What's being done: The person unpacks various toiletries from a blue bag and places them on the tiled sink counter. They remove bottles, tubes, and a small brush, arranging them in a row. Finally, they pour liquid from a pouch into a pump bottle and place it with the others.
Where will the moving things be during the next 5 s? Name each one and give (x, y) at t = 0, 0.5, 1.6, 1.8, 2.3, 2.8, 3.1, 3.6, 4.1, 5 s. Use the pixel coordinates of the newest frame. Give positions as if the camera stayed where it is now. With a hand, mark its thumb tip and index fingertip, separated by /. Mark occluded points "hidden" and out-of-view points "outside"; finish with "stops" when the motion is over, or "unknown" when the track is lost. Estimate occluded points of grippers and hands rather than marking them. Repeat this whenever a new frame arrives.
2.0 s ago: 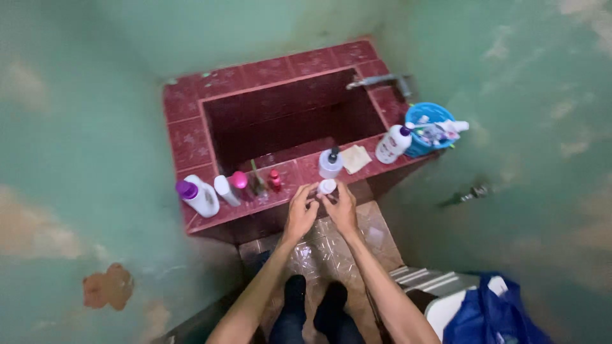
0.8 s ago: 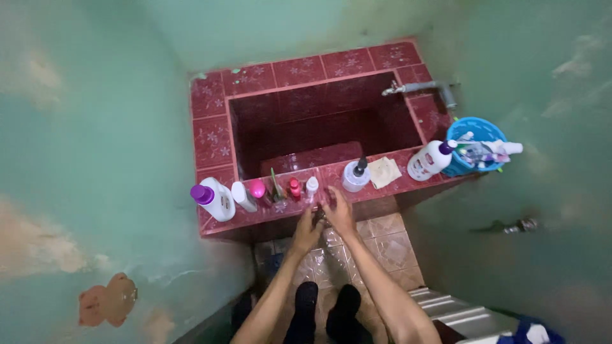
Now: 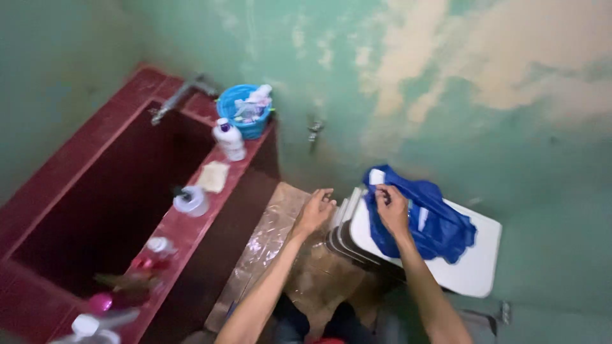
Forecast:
blue bag: (424, 220) (405, 209) (400, 215) (396, 214) (401, 213) (362, 172) stops
purple Lux refill pouch: hidden (388, 207) (392, 218) (394, 217) (418, 203) (431, 198) (407, 187) (288, 206) (222, 189) (210, 144)
small white pouch cap: hidden hidden hidden hidden (420, 175) (418, 171) (398, 159) (257, 183) (192, 166) (192, 126)
left hand: (333, 203)/(331, 190) (383, 218)/(385, 213) (373, 217)/(366, 199) (366, 205)/(361, 204) (388, 202)/(383, 177) (408, 187)/(405, 184) (389, 177)/(386, 178) (274, 204)/(273, 195) (218, 189)/(207, 184) (229, 173)/(215, 160)
right hand: (378, 193)/(377, 188) (386, 227)/(383, 224) (396, 222)/(400, 225) (404, 221)/(406, 215) (434, 206)/(428, 196) (463, 194)/(453, 184) (437, 187)/(450, 167) (303, 201)/(300, 196) (238, 179)/(239, 176) (220, 140)/(220, 140)

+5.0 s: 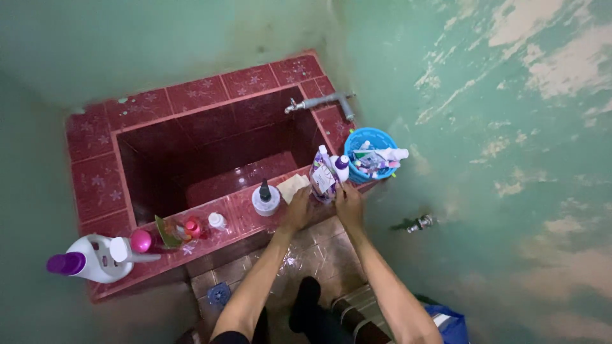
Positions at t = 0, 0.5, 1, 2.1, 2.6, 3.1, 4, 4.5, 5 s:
translucent pump bottle body: (266, 201) (266, 201) (266, 201) (263, 202) (263, 204) (268, 220) (298, 245) (312, 243) (307, 261)
black pump head with white tube: (265, 191) (265, 191) (265, 191) (262, 194) (268, 194) (277, 208) (305, 229) (307, 214) (296, 236)
left hand: (313, 205)/(311, 185) (338, 200)/(323, 170) (330, 205)/(320, 179) (263, 212)/(257, 193) (271, 215)/(260, 192) (277, 239)/(272, 198) (309, 268)/(293, 214) (309, 244)/(297, 207) (298, 250)/(303, 222)
right hand: (338, 185)/(336, 183) (341, 188)/(338, 182) (337, 187)/(339, 184) (257, 205)/(263, 196) (262, 206)/(267, 195) (275, 223)/(271, 203) (309, 247)/(309, 220) (312, 270)/(318, 212) (310, 284)/(307, 223)

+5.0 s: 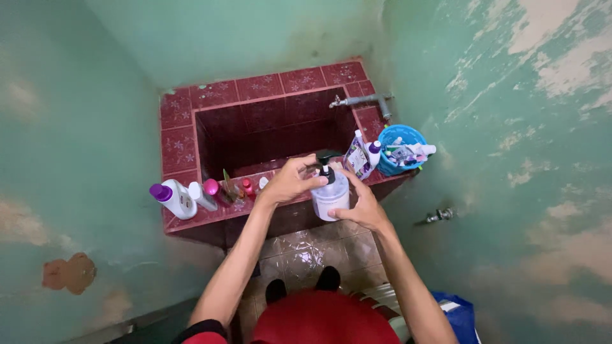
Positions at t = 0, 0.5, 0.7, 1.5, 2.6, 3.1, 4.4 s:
translucent pump bottle body: (331, 198) (328, 194) (329, 193) (327, 186) (320, 187) (306, 182) (305, 173)
black pump head with white tube: (326, 169) (308, 153) (302, 151) (298, 147) (288, 174) (282, 175) hidden
left hand: (326, 182)/(332, 164) (310, 163)/(313, 148) (303, 159)/(304, 142) (297, 153)/(294, 139) (294, 175)/(286, 173) (289, 179)/(275, 169) (303, 172)/(298, 161)
right hand: (331, 214)/(335, 170) (328, 214)/(335, 171) (328, 213)/(336, 170) (325, 205)/(336, 165) (313, 201)/(331, 177) (300, 194)/(318, 171) (360, 166)/(377, 160)

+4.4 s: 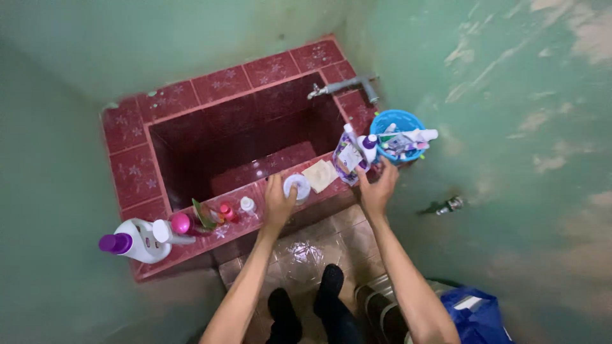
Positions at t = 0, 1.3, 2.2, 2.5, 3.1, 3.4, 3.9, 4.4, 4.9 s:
purple Lux refill pouch: (349, 158) (340, 214) (336, 219) (334, 219) (336, 221) (359, 220) (380, 213) (377, 216) (346, 207)
small white pouch cap: (348, 128) (315, 198) (309, 206) (304, 205) (296, 201) (304, 199) (342, 190) (342, 186) (335, 187)
left hand: (294, 186)/(286, 173) (317, 212)/(317, 201) (309, 219)/(310, 204) (305, 218)/(307, 205) (294, 214)/(295, 199) (305, 209)/(303, 198) (344, 193)/(341, 189) (343, 196)/(343, 182) (327, 198)/(331, 196)
right hand: (360, 168)/(379, 159) (374, 199)/(368, 197) (366, 210)/(361, 210) (363, 209)/(358, 209) (366, 216)/(361, 213) (389, 221)/(384, 218) (405, 213)/(399, 212) (400, 212)/(394, 212) (371, 200)/(366, 197)

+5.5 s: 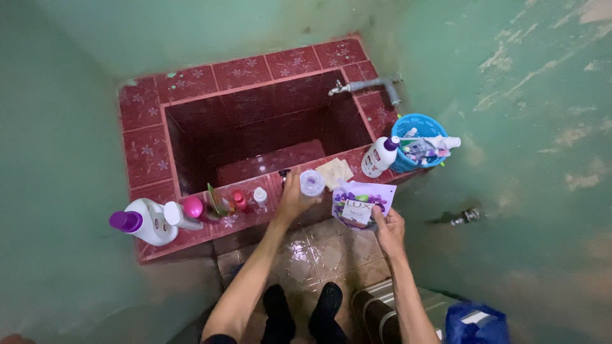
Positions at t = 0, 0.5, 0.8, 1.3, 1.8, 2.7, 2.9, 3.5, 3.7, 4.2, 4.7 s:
purple Lux refill pouch: (361, 205) (370, 213) (396, 217) (427, 242) (444, 255) (438, 242) (439, 241) (439, 240) (440, 239) (441, 241) (439, 236)
translucent pump bottle body: (311, 183) (315, 188) (334, 203) (361, 243) (370, 255) (365, 246) stops
left hand: (320, 200)/(298, 165) (320, 201)/(312, 177) (336, 225)/(329, 182) (360, 266)/(355, 211) (368, 275)/(366, 221) (367, 270)/(360, 215) (368, 270)/(361, 215) (374, 270)/(366, 214) stops
right hand: (375, 208)/(370, 203) (387, 215)/(384, 212) (414, 219)/(410, 211) (449, 242)/(443, 229) (457, 249)/(455, 239) (444, 238)/(446, 229) (451, 238)/(448, 229) (456, 236)/(447, 228) (459, 235)/(448, 228) (455, 235)/(446, 228) (449, 226)/(440, 221)

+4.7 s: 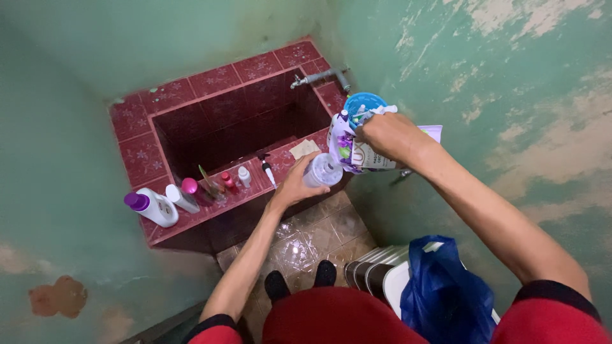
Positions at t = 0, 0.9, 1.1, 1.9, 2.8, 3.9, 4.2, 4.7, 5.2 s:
purple Lux refill pouch: (365, 148) (350, 144) (337, 150) (323, 153) (320, 160) (314, 163) stops
translucent pump bottle body: (323, 171) (312, 164) (303, 162) (289, 158) (286, 159) (280, 159) stops
left hand: (328, 192)/(320, 151) (318, 183)/(306, 147) (308, 179)/(298, 147) (293, 172)/(284, 144) (290, 167)/(281, 149) (300, 172)/(304, 167) (300, 178)/(305, 179) stops
right hand: (369, 138)/(365, 138) (356, 139)/(360, 137) (345, 147)/(351, 145) (334, 152)/(334, 151) (331, 162)/(328, 161) (321, 153)/(320, 152) (316, 153)/(315, 151) (313, 150)/(312, 148) (310, 146)/(311, 145)

